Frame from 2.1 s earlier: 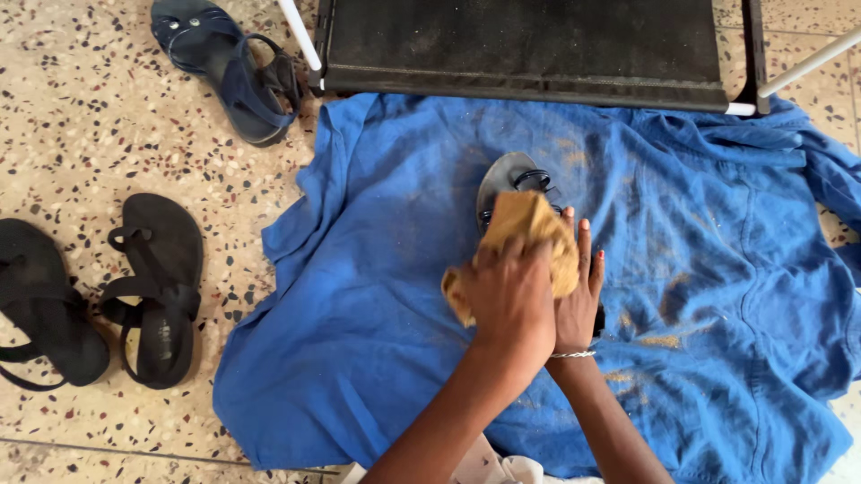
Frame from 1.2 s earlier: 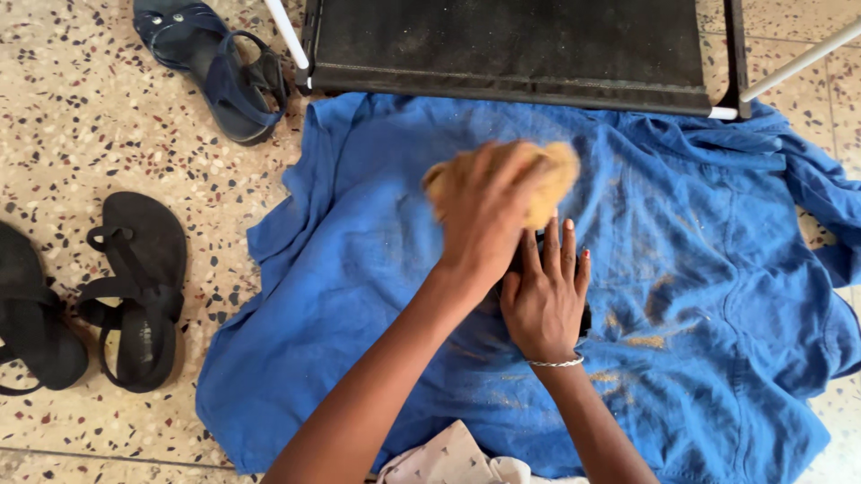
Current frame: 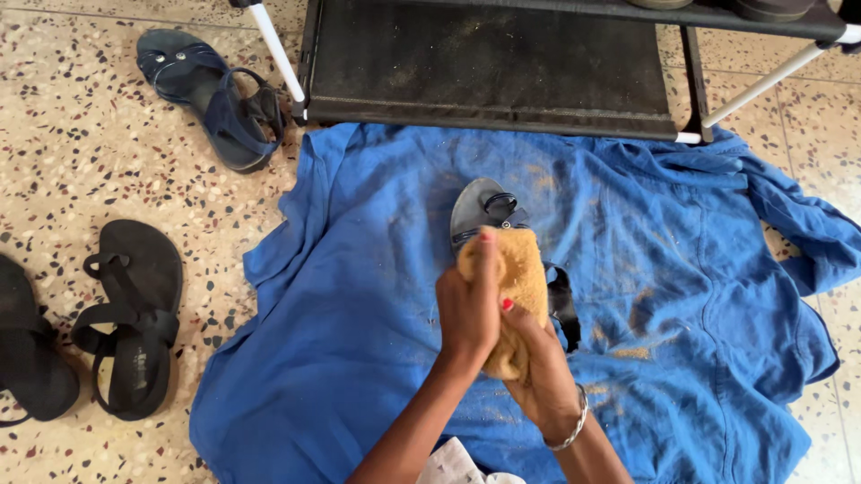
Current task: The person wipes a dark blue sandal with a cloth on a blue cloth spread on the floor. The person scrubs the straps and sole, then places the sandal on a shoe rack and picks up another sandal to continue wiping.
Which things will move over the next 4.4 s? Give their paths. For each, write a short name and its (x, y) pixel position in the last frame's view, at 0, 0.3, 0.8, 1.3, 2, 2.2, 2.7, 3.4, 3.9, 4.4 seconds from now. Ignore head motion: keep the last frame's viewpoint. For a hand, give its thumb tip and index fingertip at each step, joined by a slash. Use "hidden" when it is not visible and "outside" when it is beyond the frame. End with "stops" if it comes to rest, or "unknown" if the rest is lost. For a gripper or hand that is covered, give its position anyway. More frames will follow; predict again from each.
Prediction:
tan wiping cloth: (514, 285) (598, 218) (547, 207) (515, 233) (558, 205) (528, 227) (533, 228) (553, 244) (538, 226) (543, 223)
dark blue sandal: (504, 226) (504, 226) (518, 272) (504, 281) (521, 274) (518, 285) (516, 277) (512, 275) (516, 277) (508, 272)
left hand: (487, 229)/(491, 255) (480, 224)/(478, 200) (476, 242)/(479, 213) (474, 242)/(478, 212) (505, 255)/(488, 215) (507, 248)/(491, 211) (493, 234)/(483, 213) (493, 230)/(480, 211) (498, 232)/(487, 206) (499, 232)/(490, 206)
right hand: (508, 304)/(492, 285) (588, 249)/(619, 193) (566, 243)/(534, 203) (527, 253)/(501, 223) (575, 237)/(544, 201) (547, 253)/(517, 217) (551, 262)/(527, 216) (566, 272)/(544, 228) (553, 257)/(533, 203) (555, 247)/(538, 199)

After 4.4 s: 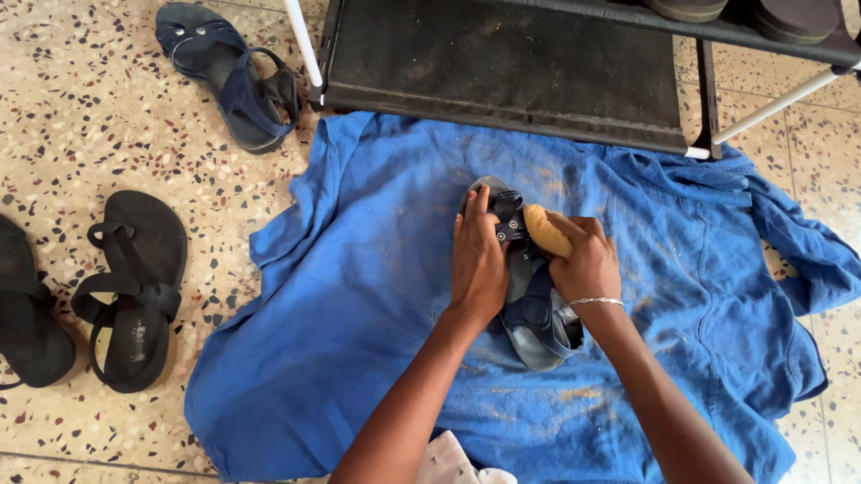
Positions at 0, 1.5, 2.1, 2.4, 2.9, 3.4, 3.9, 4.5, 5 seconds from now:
tan wiping cloth: (548, 230) (582, 270) (554, 272) (570, 301) (506, 323) (523, 304) (503, 325) (520, 318) (530, 317)
dark blue sandal: (522, 276) (511, 278) (505, 261) (509, 266) (498, 247) (499, 257) stops
left hand: (502, 237)/(495, 211) (517, 296)/(515, 292) (511, 282)/(517, 280) (498, 269)/(509, 279) (474, 305)/(478, 307) (479, 302)/(492, 316) (468, 298)/(486, 308) (495, 329)/(509, 327) (501, 332)/(518, 336)
right hand: (558, 255)/(543, 206) (595, 308)/(572, 256) (569, 319)/(553, 256) (580, 342)/(573, 290) (528, 367)/(512, 329) (528, 339)/(519, 314) (523, 366)/(502, 323) (535, 356)/(510, 323) (546, 350)/(521, 321)

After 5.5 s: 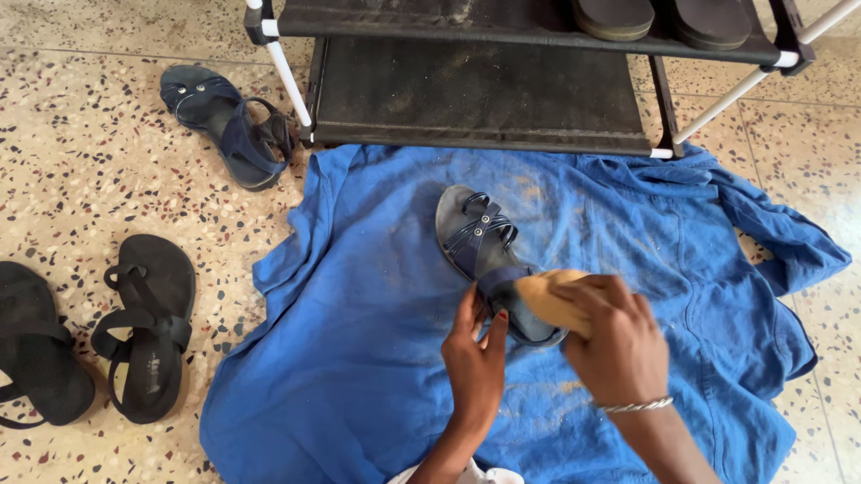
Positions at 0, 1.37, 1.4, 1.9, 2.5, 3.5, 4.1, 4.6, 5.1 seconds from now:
tan wiping cloth: (554, 297) (543, 325) (546, 322) (555, 270) (580, 269) (630, 278) (622, 251) (730, 284) (730, 284)
dark blue sandal: (494, 266) (493, 260) (493, 260) (494, 256) (500, 265) (500, 257) (498, 262) (500, 262) (560, 205)
left hand: (502, 314)/(478, 280) (512, 300)/(506, 304) (511, 298)/(505, 304) (518, 283)/(521, 288) (512, 293)/(512, 296) (515, 255)/(516, 267) (542, 291)/(457, 266) (525, 286)/(455, 267) (552, 255)/(510, 221)
right hand: (577, 328)/(557, 285) (563, 342)/(539, 318) (568, 343)/(544, 316) (575, 295)/(546, 269) (601, 293)/(572, 262) (656, 311)/(628, 274) (540, 281)/(546, 233) (549, 268)/(546, 249) (607, 217)/(604, 216)

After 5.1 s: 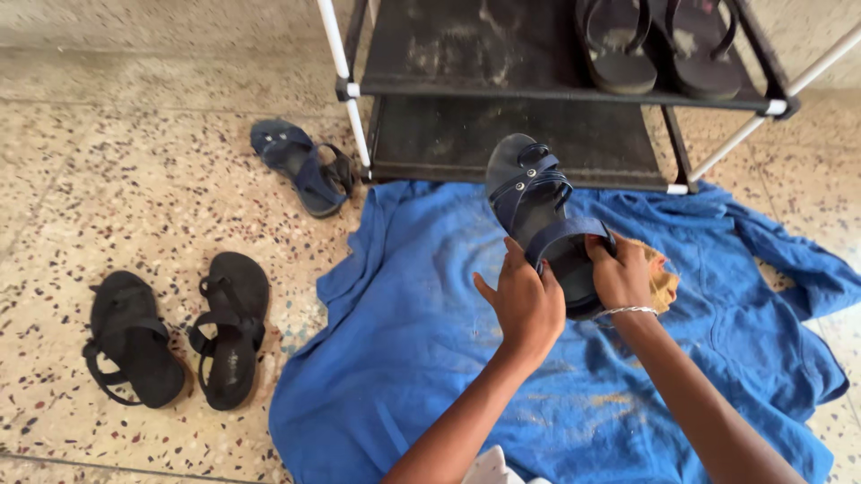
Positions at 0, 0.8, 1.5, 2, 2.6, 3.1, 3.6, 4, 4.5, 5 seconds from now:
dark blue sandal: (545, 222) (512, 137) (464, 95) (453, 97) (409, 66) stops
dark blue sandal: (301, 165) (301, 165) (301, 165) (301, 165) (301, 165) (301, 165) (301, 165) (301, 165) (301, 165) (369, 118)
left hand: (543, 264)/(508, 239) (476, 159)/(463, 135) (434, 99)/(420, 87) (423, 106)/(409, 89) (454, 111)/(423, 71) (439, 137)/(411, 88) (347, 175)/(321, 133) (353, 169)/(322, 131) (384, 166)/(354, 127) (391, 179)/(371, 157)
right hand: (592, 238)/(591, 239) (539, 140)/(548, 146) (486, 90)/(496, 91) (470, 89)/(490, 99) (476, 97)/(502, 80) (442, 124)/(466, 94) (344, 163)/(350, 130) (361, 153)/(364, 119) (397, 159)/(412, 103) (410, 175)/(398, 161)

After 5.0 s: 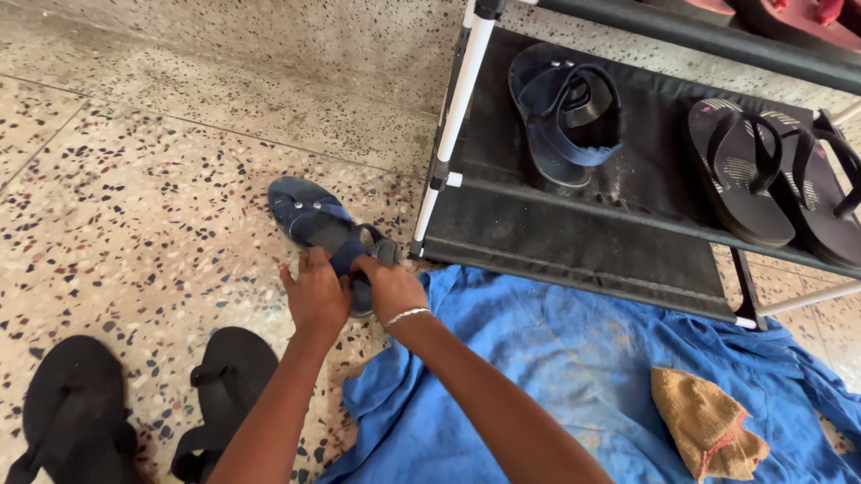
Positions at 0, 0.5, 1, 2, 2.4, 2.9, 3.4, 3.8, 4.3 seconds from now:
tan wiping cloth: (705, 423) (705, 423) (705, 423) (705, 423) (512, 330) (469, 334) (477, 368) (459, 322) (501, 331)
dark blue sandal: (330, 239) (377, 302) (449, 350) (454, 362) (459, 361) (453, 384) (455, 381) (451, 380) (460, 382)
left hand: (344, 277)/(324, 255) (370, 330)/(363, 312) (434, 380)/(435, 360) (474, 386)/(441, 360) (441, 387)/(443, 369) (438, 361)/(426, 334) (441, 360)/(425, 332) (435, 358)/(422, 333) (438, 358)/(418, 332)
right hand: (364, 277)/(353, 264) (410, 321)/(416, 290) (477, 368)/(472, 352) (506, 360)/(524, 324) (535, 359)/(532, 328) (479, 377)/(475, 339) (491, 420)/(479, 379) (478, 367)/(477, 334) (538, 362)/(523, 330)

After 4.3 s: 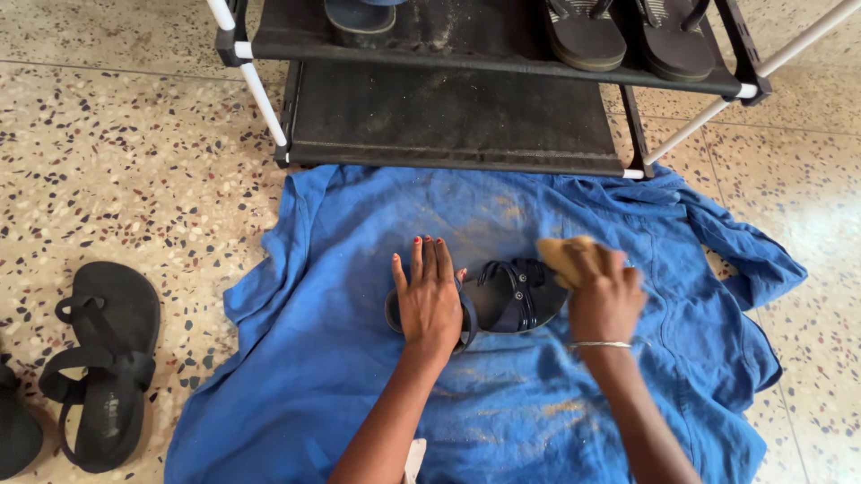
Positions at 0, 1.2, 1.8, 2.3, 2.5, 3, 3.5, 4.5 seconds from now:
tan wiping cloth: (568, 259) (582, 264) (566, 294) (566, 289) (566, 305) (566, 305) (565, 310) (613, 313)
right hand: (582, 281)/(568, 243) (577, 287)/(554, 261) (570, 337)/(551, 291) (573, 326)/(553, 282) (566, 346)/(548, 303) (571, 344)/(548, 302) (553, 359)/(539, 303) (605, 358)/(597, 305)

